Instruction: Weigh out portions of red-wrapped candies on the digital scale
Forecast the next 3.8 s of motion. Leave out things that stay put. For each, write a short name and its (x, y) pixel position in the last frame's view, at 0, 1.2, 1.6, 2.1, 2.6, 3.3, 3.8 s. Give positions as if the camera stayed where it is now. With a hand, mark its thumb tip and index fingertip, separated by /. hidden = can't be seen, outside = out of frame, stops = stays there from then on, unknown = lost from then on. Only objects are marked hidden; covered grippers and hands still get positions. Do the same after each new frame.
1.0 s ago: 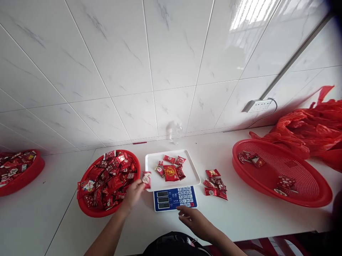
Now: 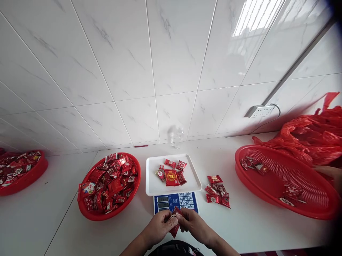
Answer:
small red candy with white label: (175, 222) (171, 172) stops
left hand: (178, 217)/(181, 223) (169, 215)/(166, 219) (172, 221)/(170, 222) (168, 238)/(166, 237) (157, 234)/(154, 232) (119, 190)/(120, 181) (117, 189)/(120, 182)
right hand: (175, 213)/(179, 224) (177, 190)/(176, 193) (181, 217)/(182, 222) (186, 234)/(189, 239) (181, 235)/(184, 240) (171, 229)/(174, 235) (183, 225)/(186, 229)

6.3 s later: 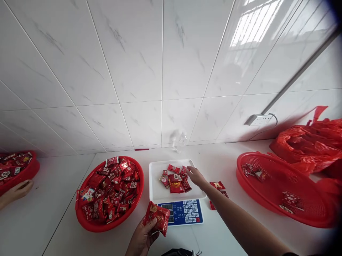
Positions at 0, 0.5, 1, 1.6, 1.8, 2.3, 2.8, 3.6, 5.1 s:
large red and gold snack packet: (158, 217) (159, 215) (157, 213) (164, 220) (172, 229) (168, 226) (169, 222) (167, 217) (160, 226)
pile of red-wrapped candies: (219, 192) (219, 192) (219, 192) (219, 192) (219, 192) (219, 192) (221, 193) (241, 194) (239, 195)
left hand: (156, 217)/(157, 213) (157, 215)/(158, 213) (157, 212)/(157, 212) (164, 221)/(166, 218) (174, 231)/(177, 226) (172, 230)/(171, 227) (172, 224)/(172, 223) (171, 217)/(170, 218) (163, 228)/(164, 225)
right hand: (186, 169)/(186, 167) (170, 178)/(171, 167) (163, 179)/(164, 175) (180, 218)/(177, 211) (177, 231)/(177, 237) (202, 220)/(199, 215) (208, 196)/(207, 186) (225, 187)/(224, 181) (174, 193)/(171, 180)

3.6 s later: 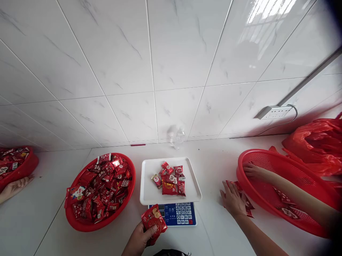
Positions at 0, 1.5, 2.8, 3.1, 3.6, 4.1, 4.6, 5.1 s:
large red and gold snack packet: (154, 223) (146, 232) (150, 230) (151, 227) (151, 228) (150, 228) (149, 229) (152, 225)
red packet with yellow print: (169, 188) (167, 189) (207, 179) (203, 181) (202, 186) stops
pair of red-wrapped candies: (180, 180) (180, 180) (180, 180) (180, 180) (180, 180) (180, 175) (187, 165) (206, 174)
left hand: (158, 224)/(158, 222) (148, 236)/(151, 229) (152, 234)/(155, 229) (153, 231)/(155, 226) (154, 230)/(156, 225) (152, 231)/(155, 226) (151, 232)/(153, 227) (154, 228)/(156, 224)
right hand: (223, 189)/(223, 181) (166, 195)/(164, 181) (204, 179)/(210, 176) (201, 184)/(204, 178) (179, 178)/(183, 165) (179, 176)/(181, 164) (187, 168)/(186, 160) (203, 174)/(206, 169)

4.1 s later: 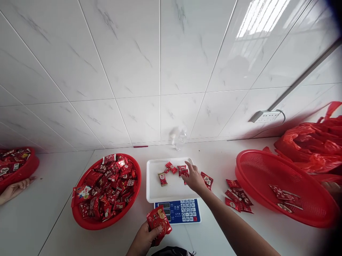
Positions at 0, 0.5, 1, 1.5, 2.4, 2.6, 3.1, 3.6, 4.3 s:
pair of red-wrapped candies: (184, 173) (190, 164) (207, 173) stops
bunch of small red and gold candies: (167, 172) (167, 172) (167, 172) (167, 172) (165, 174) (168, 176) (196, 162) (203, 173) (205, 177)
right hand: (184, 174)/(185, 163) (190, 167)/(189, 160) (205, 173)/(207, 169) (206, 174)/(208, 169) (162, 182)/(161, 174) (167, 182)/(164, 178) (195, 163)/(193, 160) (201, 173)/(197, 171) (211, 172)/(212, 168)

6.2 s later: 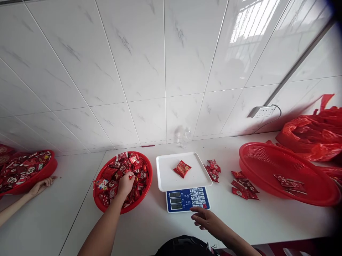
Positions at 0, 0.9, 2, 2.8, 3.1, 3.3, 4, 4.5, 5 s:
handful of red-wrapped candies: (130, 176) (173, 170) (175, 171) (175, 171) (175, 171) (175, 171) (173, 170) (179, 169) (182, 169)
small red candy with white lettering: hidden hidden (143, 177) (164, 179) (168, 180) (169, 181) (159, 219) (162, 217) (177, 208)
left hand: (134, 176)/(135, 177) (171, 164)/(170, 162) (142, 179)/(143, 177) (165, 173)/(163, 166) (169, 175)/(169, 168) (170, 175)/(171, 169) (161, 206)/(158, 202) (165, 205)/(163, 202) (178, 205)/(175, 198)
right hand: (192, 216)/(188, 211) (191, 215)/(188, 210) (189, 214)/(185, 209) (192, 216)/(188, 210) (191, 215)/(186, 209) (191, 197)/(187, 192) (167, 180)/(164, 167) (176, 175)/(173, 166) (180, 211)/(181, 213)

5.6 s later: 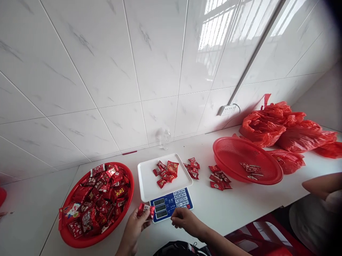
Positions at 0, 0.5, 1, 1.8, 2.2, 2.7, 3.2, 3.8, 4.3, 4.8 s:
large red and gold snack packet: (173, 169) (173, 169) (173, 169) (173, 169) (173, 169) (173, 169) (172, 173) (195, 170) (194, 175) (196, 174)
red packet with yellow print: (192, 172) (192, 172) (192, 169) (196, 153) (196, 156) stops
pair of red-wrapped candies: (193, 163) (193, 163) (193, 161) (191, 146) stops
bunch of small red and gold candies: (191, 168) (191, 168) (190, 166) (194, 150) stops
handful of red-wrapped candies: (164, 174) (164, 174) (164, 174) (164, 174) (164, 174) (163, 173) (169, 175) (195, 171) (194, 182) (194, 177)
small red candy with white lettering: (146, 210) (128, 203) (137, 202) (145, 200) (145, 203) (141, 207) (142, 215) (144, 214) (147, 212) (150, 213)
left hand: (150, 208)/(150, 208) (135, 204)/(131, 202) (141, 200)/(138, 201) (147, 195)/(145, 201) (147, 197)/(144, 202) (143, 204)/(142, 205) (145, 212)/(145, 212) (146, 211)/(147, 211) (150, 209)/(150, 210) (153, 210)/(153, 210)
right hand: (172, 220)/(172, 221) (197, 188)/(197, 185) (189, 175)/(187, 166) (189, 158)/(186, 153) (188, 168)/(183, 164) (164, 179)/(164, 165) (169, 179)/(164, 178) (192, 170)/(191, 168) (195, 175)/(191, 174) (163, 175)/(161, 165)

